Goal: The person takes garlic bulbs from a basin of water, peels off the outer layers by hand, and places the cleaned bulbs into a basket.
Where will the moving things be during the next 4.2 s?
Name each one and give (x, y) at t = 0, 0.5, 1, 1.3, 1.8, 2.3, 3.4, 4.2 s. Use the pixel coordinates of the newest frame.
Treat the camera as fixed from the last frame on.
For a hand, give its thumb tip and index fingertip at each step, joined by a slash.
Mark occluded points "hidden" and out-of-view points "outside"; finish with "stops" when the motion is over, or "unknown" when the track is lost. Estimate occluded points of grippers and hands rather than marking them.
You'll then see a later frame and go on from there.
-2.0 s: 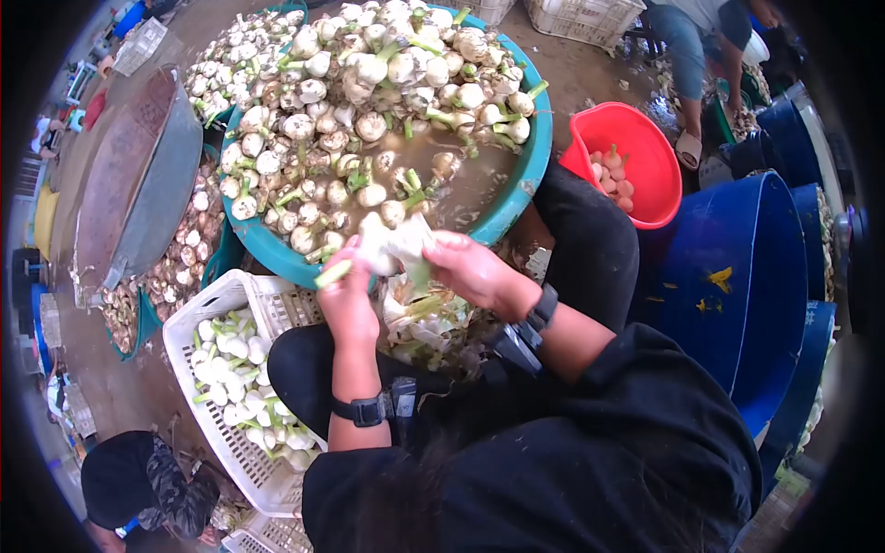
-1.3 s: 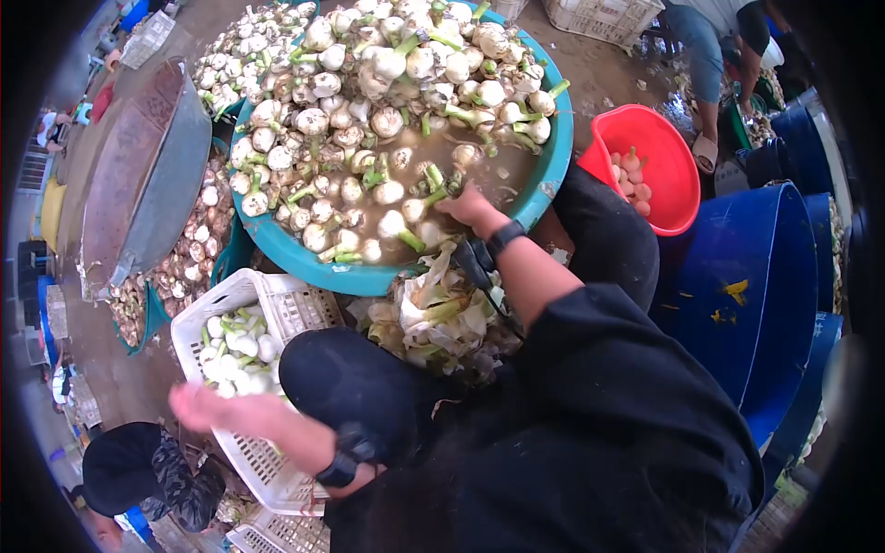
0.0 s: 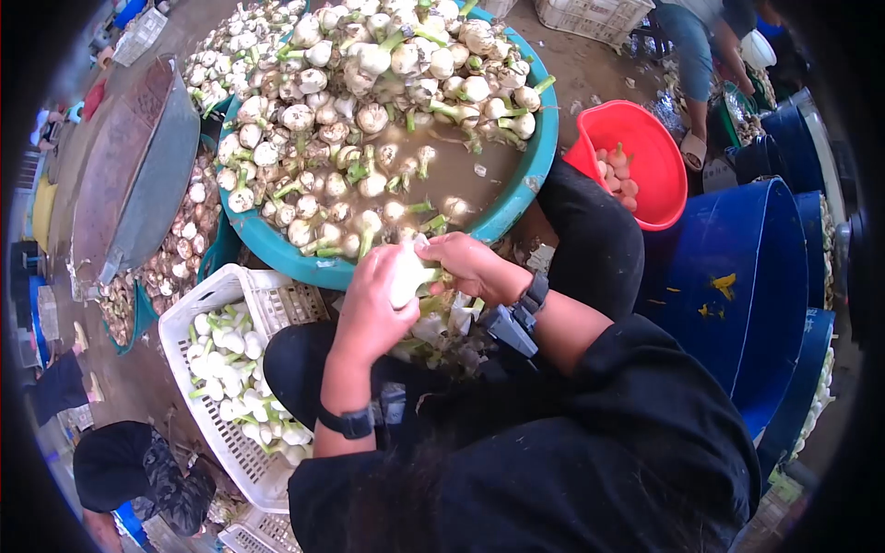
garlic bulb with green stem: (405, 275) (337, 271) (361, 290) (345, 285) (223, 358) hidden hidden hidden
garlic bulb with green stem: hidden hidden hidden hidden hidden (372, 265) (399, 246) (370, 260)
left hand: (406, 292)/(402, 242) (322, 274)/(335, 258) (312, 268)/(339, 265) (294, 277)/(321, 267) (184, 353)/(183, 354) (361, 232)/(378, 245) (401, 261)/(396, 251) (364, 266)/(354, 271)
right hand: (415, 243)/(410, 254) (503, 227)/(477, 211) (389, 277)/(393, 296) (462, 284)/(473, 297) (400, 222)/(418, 207) (391, 277)/(406, 277) (417, 234)/(400, 232) (411, 258)/(417, 264)

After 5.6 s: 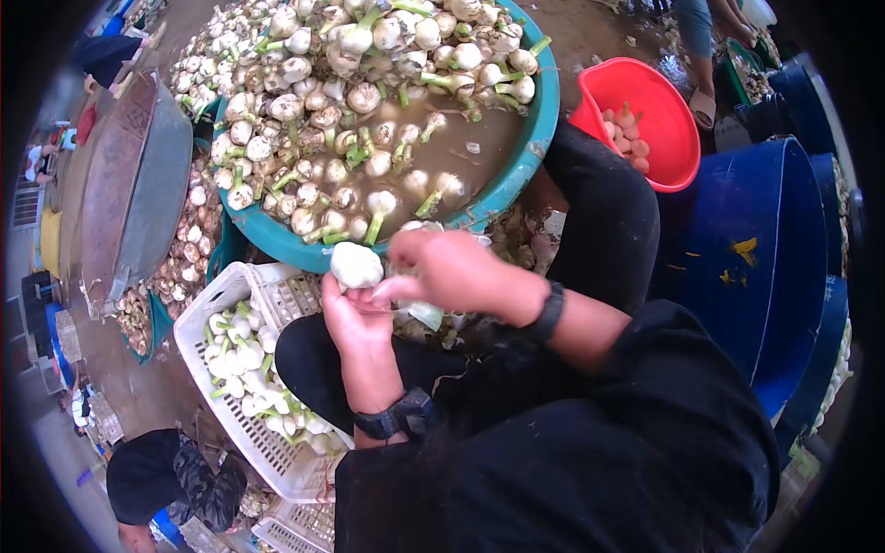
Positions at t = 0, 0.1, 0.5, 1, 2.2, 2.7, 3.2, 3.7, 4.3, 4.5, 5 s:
garlic bulb with green stem: (355, 265) (342, 275) (232, 385) hidden hidden hidden hidden hidden hidden hidden hidden
garlic bulb with green stem: (448, 184) (448, 184) (448, 184) (379, 229) (355, 238) (366, 260) (348, 261) (337, 242) (352, 250) (322, 261) (227, 369)
left hand: (332, 256)/(349, 262) (327, 269)/(340, 269) (197, 417)/(193, 431) (343, 208)/(368, 206) (325, 241)/(336, 231) (323, 246)/(334, 250) (311, 251)/(327, 248) (351, 254)/(337, 256) (322, 254)/(327, 263) (297, 263)/(314, 248) (225, 379)/(218, 374)
right hand: (382, 288)/(407, 260) (354, 283)/(367, 289) (424, 183)/(429, 190) (397, 223)/(406, 235) (445, 215)/(423, 215) (381, 226)/(377, 236) (359, 275)/(378, 275) (367, 233)/(377, 236) (358, 211)/(363, 237) (396, 213)/(388, 225) (408, 175)/(394, 189)

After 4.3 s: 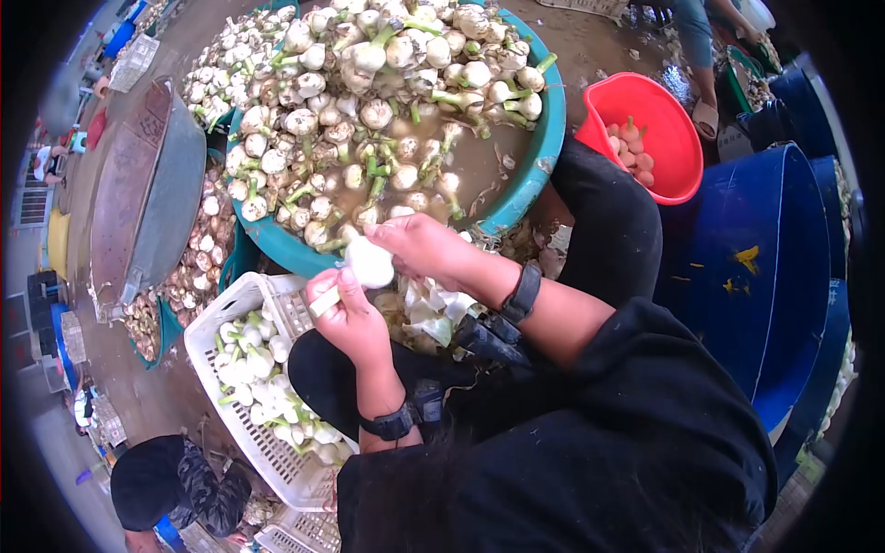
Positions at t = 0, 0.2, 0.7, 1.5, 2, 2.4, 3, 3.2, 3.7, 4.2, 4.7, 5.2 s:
garlic bulb with green stem: (368, 263) (338, 273) (242, 375) hidden hidden hidden hidden hidden hidden hidden hidden hidden
garlic bulb with green stem: hidden hidden hidden (396, 263) (402, 263) (359, 251) (251, 361) (237, 383) hidden hidden hidden hidden
left hand: (340, 266)/(344, 275) (313, 274)/(330, 260) (239, 385)/(232, 380) (389, 238)/(398, 239) (403, 245)/(402, 239) (335, 254)/(348, 238) (226, 365)/(246, 352) (213, 396)/(221, 385) (349, 238)/(346, 238) (387, 248)/(390, 251) (418, 257)/(422, 261) (371, 251)/(370, 235)
right hand: (375, 225)/(379, 250) (412, 228)/(405, 239) (422, 191)/(408, 204) (416, 274)/(425, 274) (420, 249)/(417, 250) (453, 238)/(430, 238) (334, 323)/(342, 313) (331, 250)/(345, 255) (390, 209)/(385, 192) (400, 279)/(411, 268) (429, 231)/(442, 241) (449, 206)/(432, 203)

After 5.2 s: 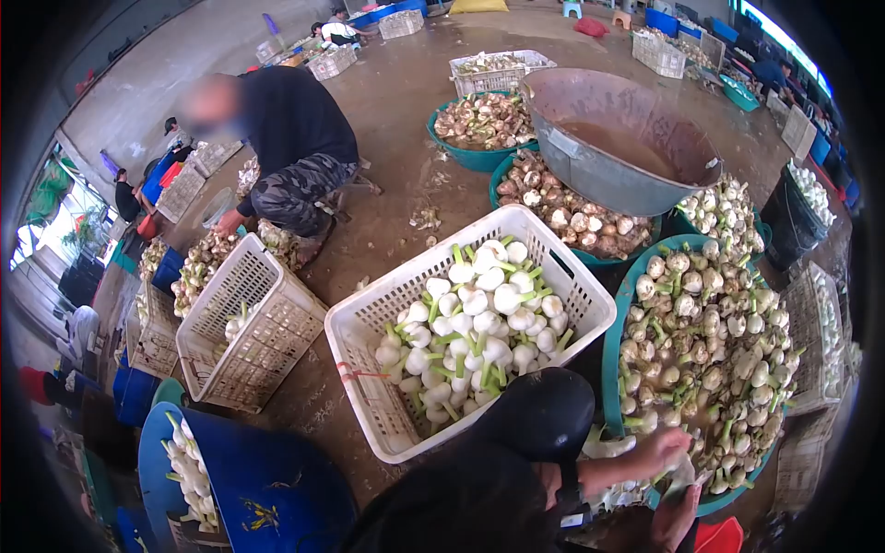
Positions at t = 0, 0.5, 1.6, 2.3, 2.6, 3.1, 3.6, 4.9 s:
garlic bulb with green stem: (679, 467) (691, 476) (652, 422) hidden hidden hidden hidden hidden
garlic bulb with thick green stem: hidden hidden hidden (651, 415) (666, 421) (656, 437) (661, 445) (666, 429)
left hand: (676, 440)/(683, 435) (674, 466)/(679, 465) (652, 401)/(657, 410) (669, 381)/(655, 357) (671, 400)/(660, 411) (672, 416)/(666, 429) (673, 419)/(673, 432) (670, 429)/(670, 417)
right hand: (700, 479)/(697, 466) (696, 477)/(692, 469) (701, 514)/(705, 506) (640, 411)/(642, 406) (668, 436)/(657, 443) (656, 453)/(648, 458) (666, 456)/(652, 459) (671, 443)/(674, 434)

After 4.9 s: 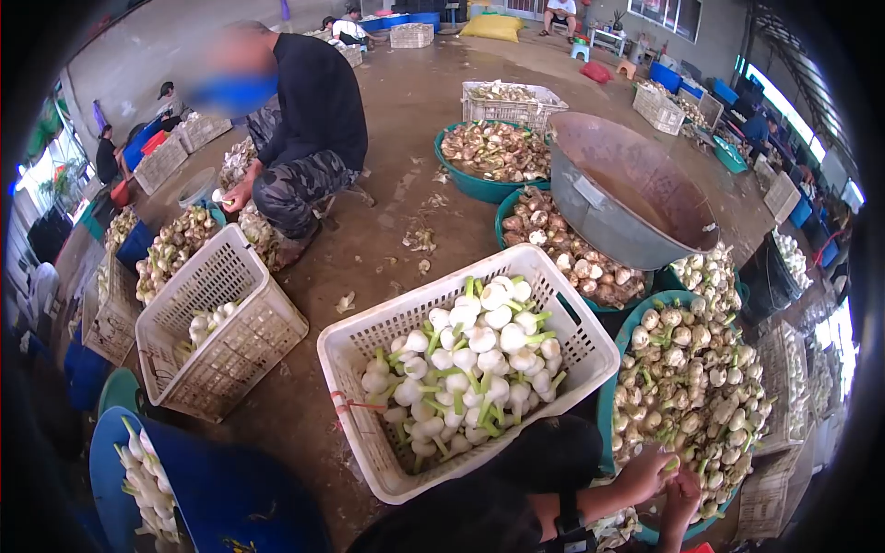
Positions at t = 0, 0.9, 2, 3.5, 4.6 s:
left hand: (673, 467)/(673, 457) (676, 450)/(663, 444) (662, 433)/(655, 437) (648, 409)/(642, 420) (670, 486)/(666, 483)
right hand: (672, 479)/(675, 471) (629, 525)/(637, 510) (643, 505)/(635, 514) (655, 471)/(651, 472) (660, 504)/(653, 507)

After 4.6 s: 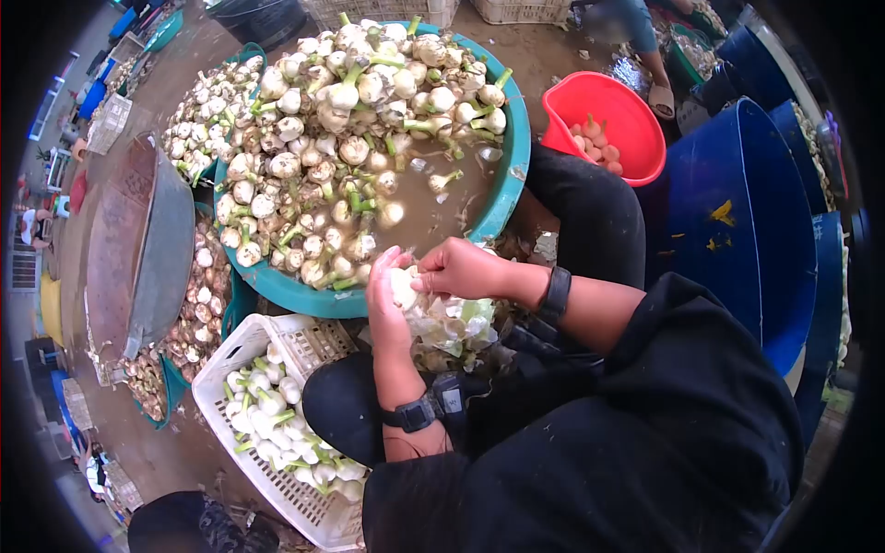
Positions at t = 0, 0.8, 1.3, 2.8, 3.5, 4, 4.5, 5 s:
small garlic bulb with green stem: hidden hidden hidden (439, 196) (401, 280) (422, 281) (426, 267) (406, 284)
left hand: (390, 261)/(395, 247) (401, 281)/(395, 259) (433, 279)/(392, 250) (256, 392)/(267, 329) (390, 265)/(405, 264) (432, 291)/(415, 259) (441, 269)/(423, 246) (375, 274)/(407, 265)
right hand: (418, 277)/(425, 278) (454, 283)/(456, 290) (439, 266)/(451, 267) (444, 203)/(448, 184) (422, 279)/(428, 290) (430, 263)/(434, 273) (435, 238)/(433, 253) (436, 291)/(437, 280)

